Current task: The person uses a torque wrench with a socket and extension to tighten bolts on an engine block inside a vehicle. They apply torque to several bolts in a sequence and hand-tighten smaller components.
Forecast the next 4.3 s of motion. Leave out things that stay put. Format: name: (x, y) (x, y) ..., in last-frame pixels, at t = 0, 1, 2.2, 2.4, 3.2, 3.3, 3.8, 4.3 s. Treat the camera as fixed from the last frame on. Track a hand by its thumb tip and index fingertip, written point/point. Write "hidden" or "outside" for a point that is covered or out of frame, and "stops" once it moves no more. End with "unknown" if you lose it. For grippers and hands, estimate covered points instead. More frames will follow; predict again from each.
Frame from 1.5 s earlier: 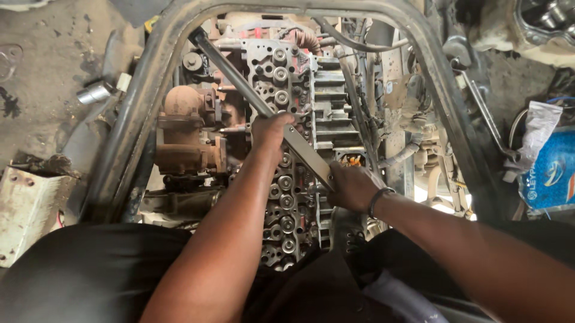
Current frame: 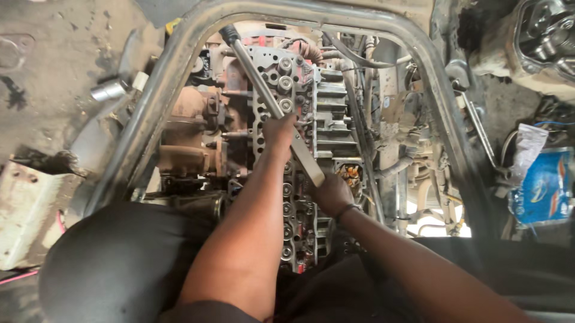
long steel torque wrench with socket extension: (276, 110) (286, 105) (291, 105) (291, 105) (290, 105) (290, 105) (292, 105) (298, 105)
left hand: (297, 113)/(295, 120) (300, 109)/(297, 117) (304, 106)/(301, 118) (304, 105)/(300, 116) (303, 104)/(301, 118) (304, 105)/(302, 120) (305, 106)/(301, 117) (310, 103)/(297, 108)

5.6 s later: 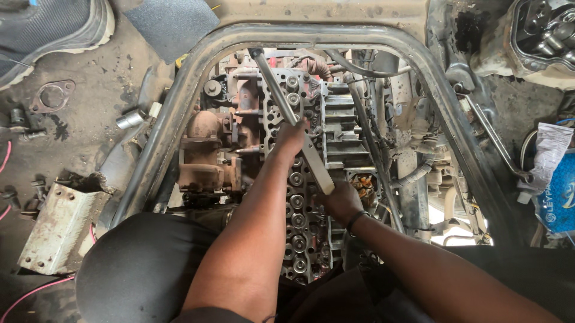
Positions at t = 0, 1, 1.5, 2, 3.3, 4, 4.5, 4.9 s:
long steel torque wrench with socket extension: (291, 119) (278, 125) (270, 130) (269, 134) (233, 184) (249, 154) stops
left hand: (304, 120)/(306, 128) (294, 124)/(293, 131) (287, 133)/(284, 137) (285, 133)/(283, 137) (246, 175)/(249, 182) (265, 151)/(265, 154) (265, 147)/(266, 151) (267, 148)/(268, 150)
right hand: (314, 198)/(322, 196) (314, 197)/(320, 194) (311, 202)/(313, 199) (317, 202)/(321, 197) (314, 216)/(314, 204) (311, 209)/(316, 200) stops

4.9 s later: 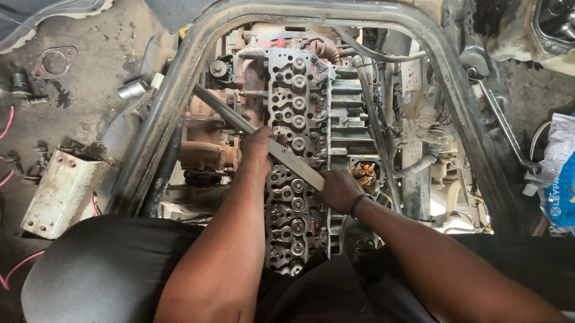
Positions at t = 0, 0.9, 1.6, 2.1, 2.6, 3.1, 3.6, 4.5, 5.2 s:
long steel torque wrench with socket extension: (254, 134) (258, 128) (262, 124) (267, 121) (269, 118) (267, 122) (268, 121) (279, 108) (276, 115)
left hand: (271, 130)/(272, 132) (274, 128)/(275, 129) (278, 125)/(277, 124) (283, 121)/(283, 122) (287, 120)/(286, 120) (282, 121)/(283, 123) (283, 121)/(283, 122) (297, 114)/(295, 115) (293, 120)/(294, 122)
right hand: (314, 195)/(320, 186) (309, 195)/(321, 188) (309, 192)/(317, 186) (308, 191)/(318, 187) (305, 190)/(316, 189) (305, 192)/(320, 189) (306, 190)/(319, 189) stops

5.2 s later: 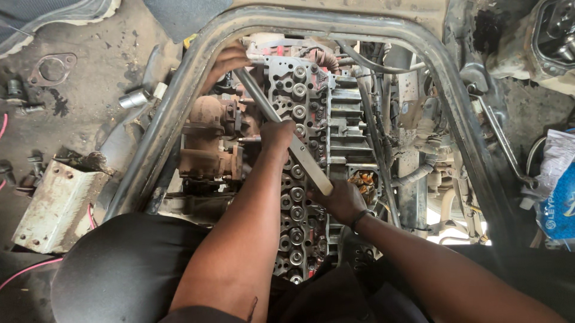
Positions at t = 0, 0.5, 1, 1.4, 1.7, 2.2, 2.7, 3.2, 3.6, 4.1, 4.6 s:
long steel torque wrench with socket extension: (277, 120) (281, 118) (277, 122) (280, 121) (285, 116) (290, 113) stops
left hand: (294, 126)/(294, 128) (297, 120)/(295, 122) (291, 125)/(284, 128) (294, 124)/(292, 126) (300, 121)/(297, 119) (305, 117)/(303, 118) (306, 118)/(303, 119) (308, 117)/(306, 119) (311, 115)/(308, 116) (306, 119)/(304, 119) (305, 118)/(303, 120)

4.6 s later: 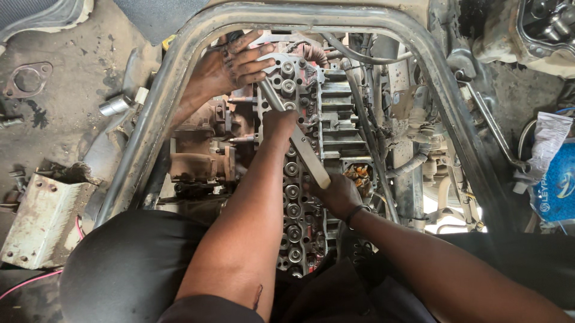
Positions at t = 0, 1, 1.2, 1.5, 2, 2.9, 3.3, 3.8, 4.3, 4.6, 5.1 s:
long steel torque wrench with socket extension: (279, 110) (272, 109) (264, 109) (244, 108) (218, 119) (206, 128) (201, 126) (201, 125) (199, 127) (220, 117) (251, 107)
left hand: (293, 115)/(292, 117) (290, 111)/(290, 115) (275, 101)/(274, 102) (255, 99)/(255, 101) (229, 108)/(228, 108) (211, 114)/(212, 115) (210, 114)/(209, 115) (207, 112)/(211, 115) (207, 113)/(210, 115) (231, 100)/(234, 111) (265, 104)/(255, 100)
right hand: (304, 187)/(316, 186) (307, 187)/(318, 182) (310, 192)/(315, 187) (302, 190)/(303, 188) (265, 200)/(265, 193) (245, 205)/(253, 197) (251, 198)/(255, 192) (253, 199)/(256, 195) (244, 203)/(248, 191) (246, 197)/(252, 189) (257, 193)/(260, 192)

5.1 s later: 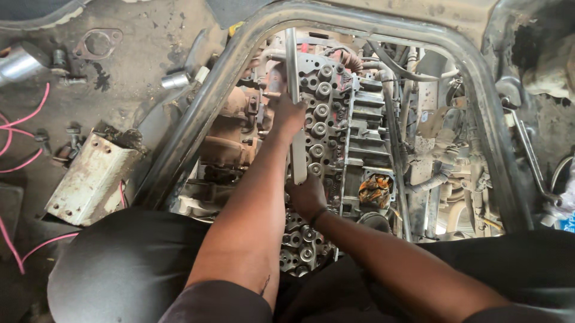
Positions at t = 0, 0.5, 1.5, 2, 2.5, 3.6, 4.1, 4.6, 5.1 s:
long steel torque wrench with socket extension: (295, 100) (302, 103) (309, 103) (310, 103) (309, 102) (319, 105) (330, 103) stops
left hand: (306, 101)/(295, 96) (311, 106)/(300, 95) (316, 107)/(300, 97) (316, 107)/(302, 97) (314, 107)/(303, 100) (323, 110)/(313, 106) (329, 114)/(309, 89) (336, 113)/(320, 100) (329, 113)/(315, 94)

